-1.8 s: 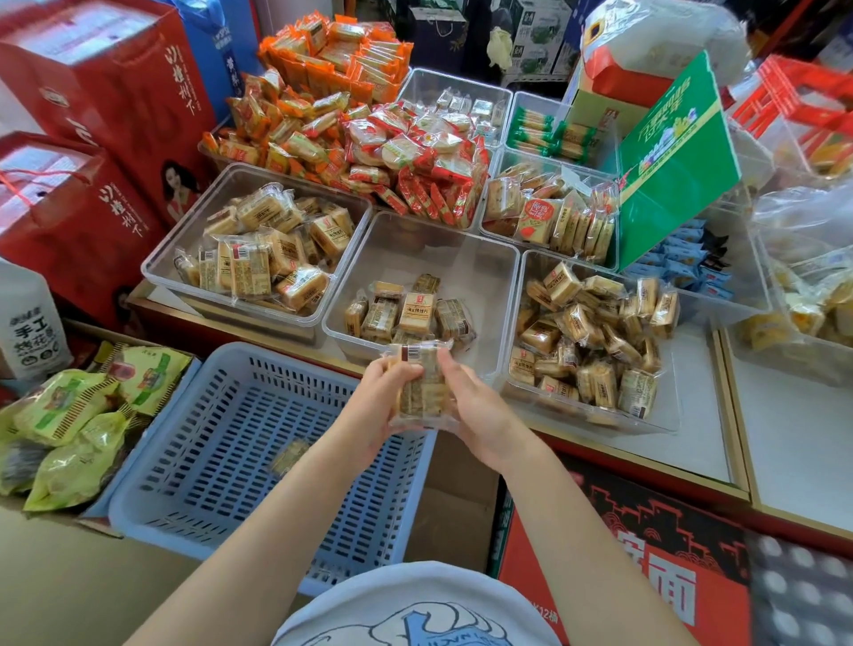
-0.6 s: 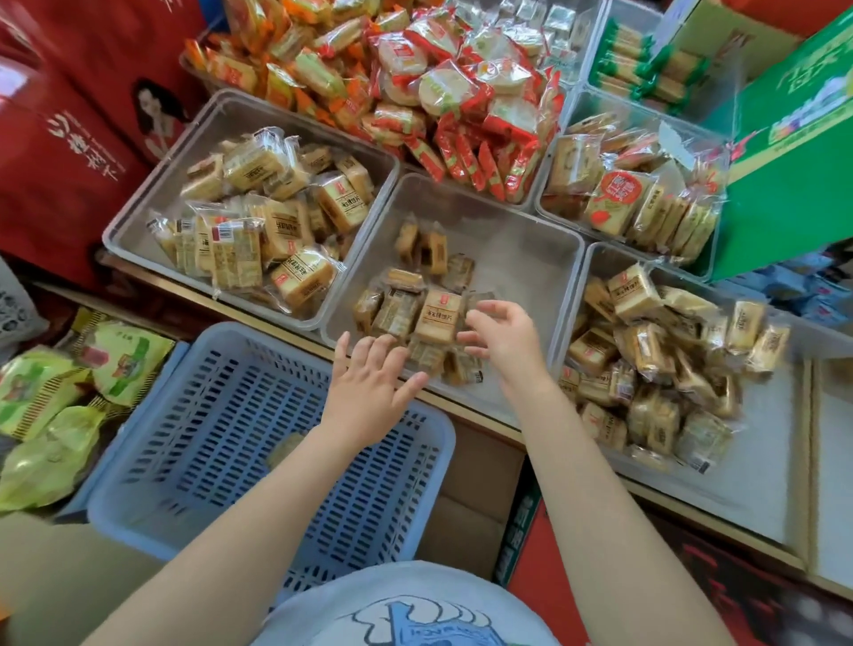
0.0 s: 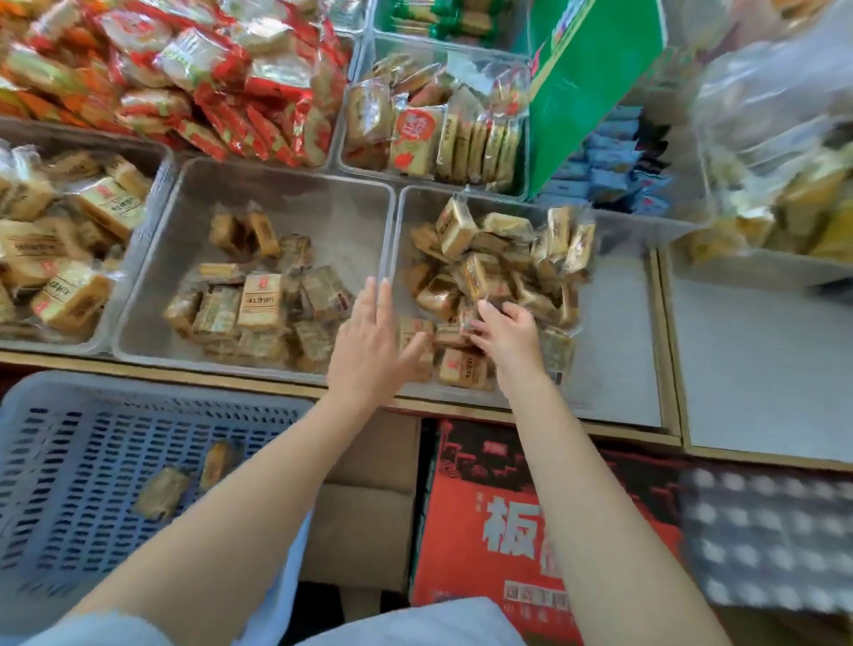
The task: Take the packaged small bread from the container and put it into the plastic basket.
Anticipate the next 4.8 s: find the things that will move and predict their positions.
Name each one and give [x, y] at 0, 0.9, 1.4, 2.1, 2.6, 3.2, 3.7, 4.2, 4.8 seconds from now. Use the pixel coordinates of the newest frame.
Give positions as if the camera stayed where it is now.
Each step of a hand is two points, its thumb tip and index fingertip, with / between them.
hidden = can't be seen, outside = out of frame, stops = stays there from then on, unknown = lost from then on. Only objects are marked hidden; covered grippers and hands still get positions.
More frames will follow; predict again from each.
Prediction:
wrapped small bread: [485, 280] [470, 275] [421, 299] [394, 272] [394, 270] [383, 274] [384, 272] [382, 297] [254, 405]
wrapped small bread: hidden hidden hidden hidden hidden [435, 293] [435, 293] [426, 320] [315, 419]
wrapped small bread: [456, 226] [456, 226] [456, 226] [457, 219] [457, 223] [459, 220] [458, 227] [496, 236] [496, 236]
left hand: [424, 329]/[381, 279] [428, 323]/[383, 275] [426, 305]/[411, 315] [397, 266]/[389, 290] [396, 265]/[389, 289] [379, 263]/[380, 291] [381, 263]/[380, 289] [390, 308]/[374, 298] [299, 415]/[276, 390]
right hand: [478, 305]/[488, 305] [470, 286]/[477, 293] [448, 293]/[445, 280] [440, 226]/[448, 246] [447, 244]/[446, 249] [443, 222]/[436, 251] [450, 237]/[448, 265] [428, 310]/[420, 316] [307, 396]/[293, 418]

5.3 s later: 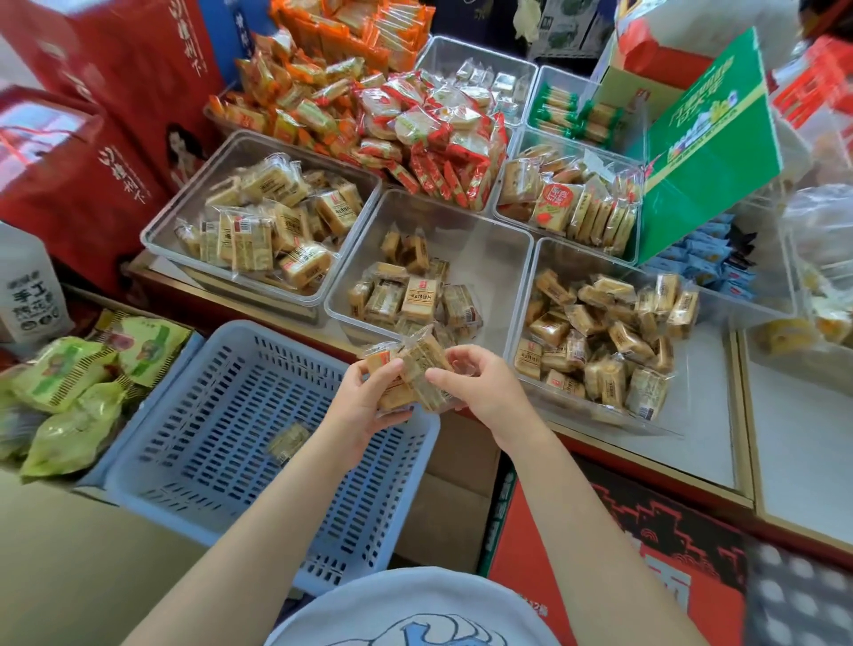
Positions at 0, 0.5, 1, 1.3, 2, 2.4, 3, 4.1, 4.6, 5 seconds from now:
wrapped small bread: [388, 380] [363, 385] [343, 391] [338, 389] [309, 446] [304, 436] hidden [361, 443] [361, 443] hidden
wrapped small bread: [428, 369] [380, 361] [370, 361] [372, 363] [343, 450] [339, 452] [326, 442] [452, 390] [449, 348] [479, 365]
left hand: [408, 360]/[398, 364] [373, 362]/[354, 344] [357, 343]/[359, 356] [359, 338]/[353, 347] [306, 442]/[295, 427] [302, 443]/[295, 422] [305, 424]/[308, 410] [446, 337]/[444, 354] [465, 368]/[452, 338] [512, 405]/[496, 359]
right hand: [426, 369]/[436, 358] [388, 374]/[383, 356] [385, 362]/[378, 361] [384, 353]/[377, 357] [351, 435]/[350, 436] [354, 440]/[349, 438] [328, 399]/[325, 408] [475, 344]/[472, 352] [517, 351]/[503, 356] [543, 353]/[527, 352]

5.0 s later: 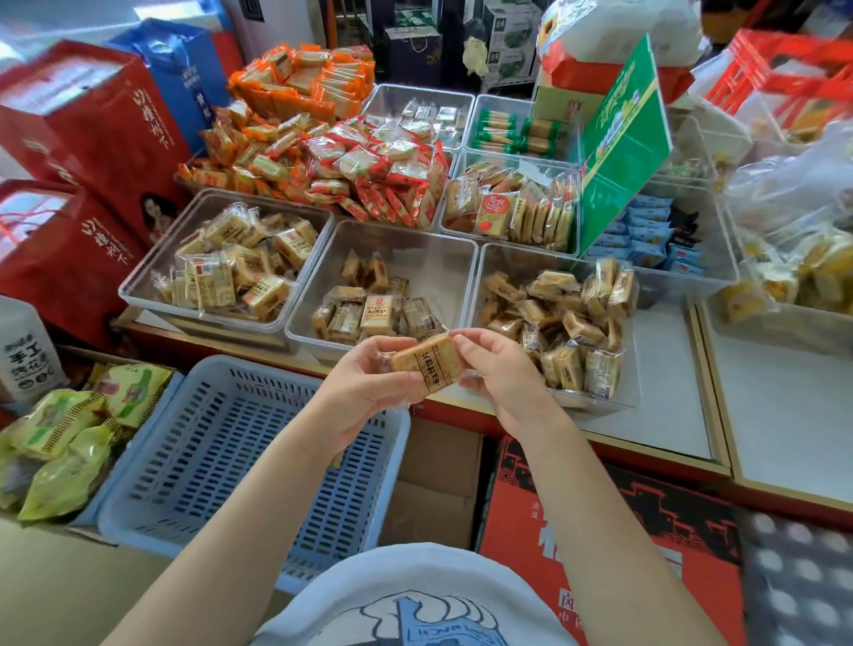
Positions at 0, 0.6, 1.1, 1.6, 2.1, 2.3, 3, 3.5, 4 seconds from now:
wrapped small bread: [429, 364] [434, 399] [418, 380] [431, 350] [419, 305] [431, 295] stops
wrapped small bread: hidden hidden hidden hidden hidden hidden [539, 306] [530, 306] [546, 274]
left hand: [426, 384]/[417, 348] [449, 359]/[447, 352] [409, 333]/[420, 337] [398, 310]/[405, 317] [385, 319]/[370, 301] [385, 318]/[372, 306] [499, 327]/[468, 289] [494, 322]/[470, 286] [494, 301]/[471, 280]
right hand: [458, 337]/[445, 338] [444, 347]/[440, 349] [441, 340]/[443, 340] [437, 306]/[441, 308] [413, 295]/[422, 297] [411, 301]/[418, 305] [534, 304]/[559, 312] [534, 301]/[540, 304] [549, 279]/[569, 273]

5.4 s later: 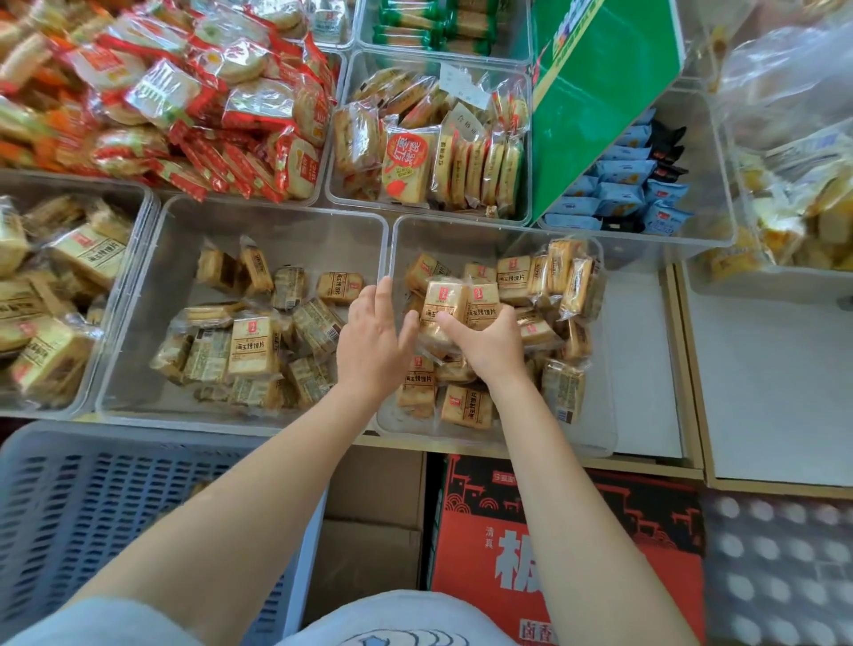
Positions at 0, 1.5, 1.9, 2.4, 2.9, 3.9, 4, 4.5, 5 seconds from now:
wrapped small bread: [443, 309] [120, 572] [89, 629] outside [139, 629] [78, 622] [64, 621] outside outside
wrapped small bread: [481, 304] [153, 539] [119, 568] [113, 606] [145, 573] [162, 595] [146, 605] [159, 640] [181, 622]
left hand: [411, 310]/[382, 279] [141, 573]/[146, 480] [30, 548]/[74, 537] [18, 585]/[45, 587] [75, 554]/[99, 565] [107, 625]/[93, 519] [93, 620]/[82, 523] [74, 584]/[95, 573] [86, 569]/[110, 585]
right hand: [434, 310]/[490, 303] [190, 539]/[212, 532] [198, 535]/[181, 552] [185, 548]/[151, 584] [207, 527]/[174, 549] [86, 567]/[146, 472] [87, 562]/[93, 522] [78, 598]/[106, 582] [116, 566]/[131, 574]

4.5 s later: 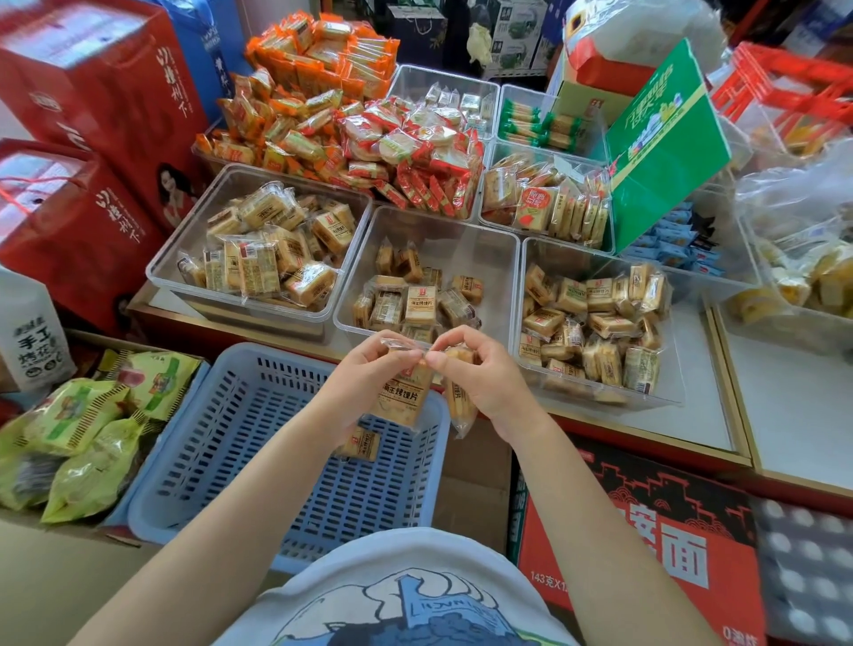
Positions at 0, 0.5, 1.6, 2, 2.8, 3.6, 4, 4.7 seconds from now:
wrapped small bread: [403, 390] [408, 401] [399, 338] [399, 341] [400, 366] [430, 264] [413, 271] [413, 271]
wrapped small bread: [460, 390] [461, 392] [456, 398] [457, 403] [427, 350] [440, 275] [448, 290] [476, 283]
left hand: [416, 352]/[421, 353] [412, 353]/[423, 365] [396, 345]/[408, 341] [394, 344]/[401, 333] [438, 360]/[418, 350] [420, 324]/[402, 307] [417, 329]/[403, 305] [540, 333]/[514, 300]
right hand: [425, 354]/[431, 356] [431, 352]/[437, 360] [425, 351]/[431, 357] [427, 363]/[432, 364] [431, 345]/[453, 296] [445, 279]/[453, 260] [440, 285]/[453, 269] [563, 328]/[573, 310]

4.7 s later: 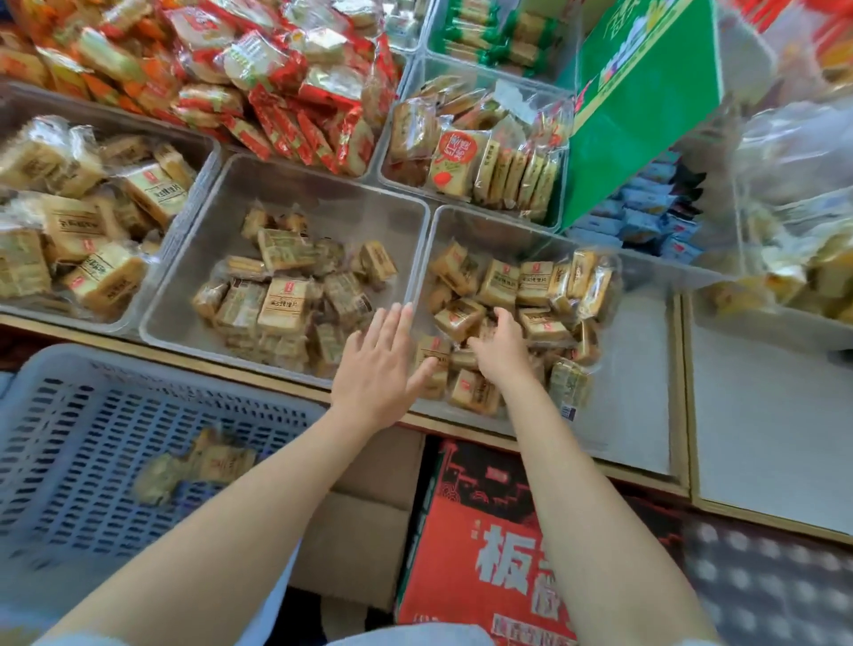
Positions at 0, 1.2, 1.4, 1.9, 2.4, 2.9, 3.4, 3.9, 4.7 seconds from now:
wrapped small bread: [460, 318] [411, 311] [404, 304] [405, 300] [369, 374] [244, 464] [170, 494] [171, 494] [177, 482]
wrapped small bread: hidden [461, 320] [462, 318] [452, 328] [420, 383] [282, 496] [183, 560] [155, 573] [153, 566]
left hand: [431, 352]/[405, 301] [437, 313]/[410, 308] [430, 307]/[410, 309] [431, 307]/[406, 314] [374, 354]/[374, 361] [215, 449]/[221, 443] [133, 482]/[138, 484] [106, 485]/[122, 491] [96, 469]/[127, 473]
right hand: [475, 334]/[496, 307] [461, 307]/[484, 307] [459, 314]/[497, 311] [453, 326]/[472, 312] [435, 351]/[428, 348] [278, 432]/[281, 451] [155, 470]/[166, 483] [141, 481]/[129, 495] [142, 474]/[130, 487]

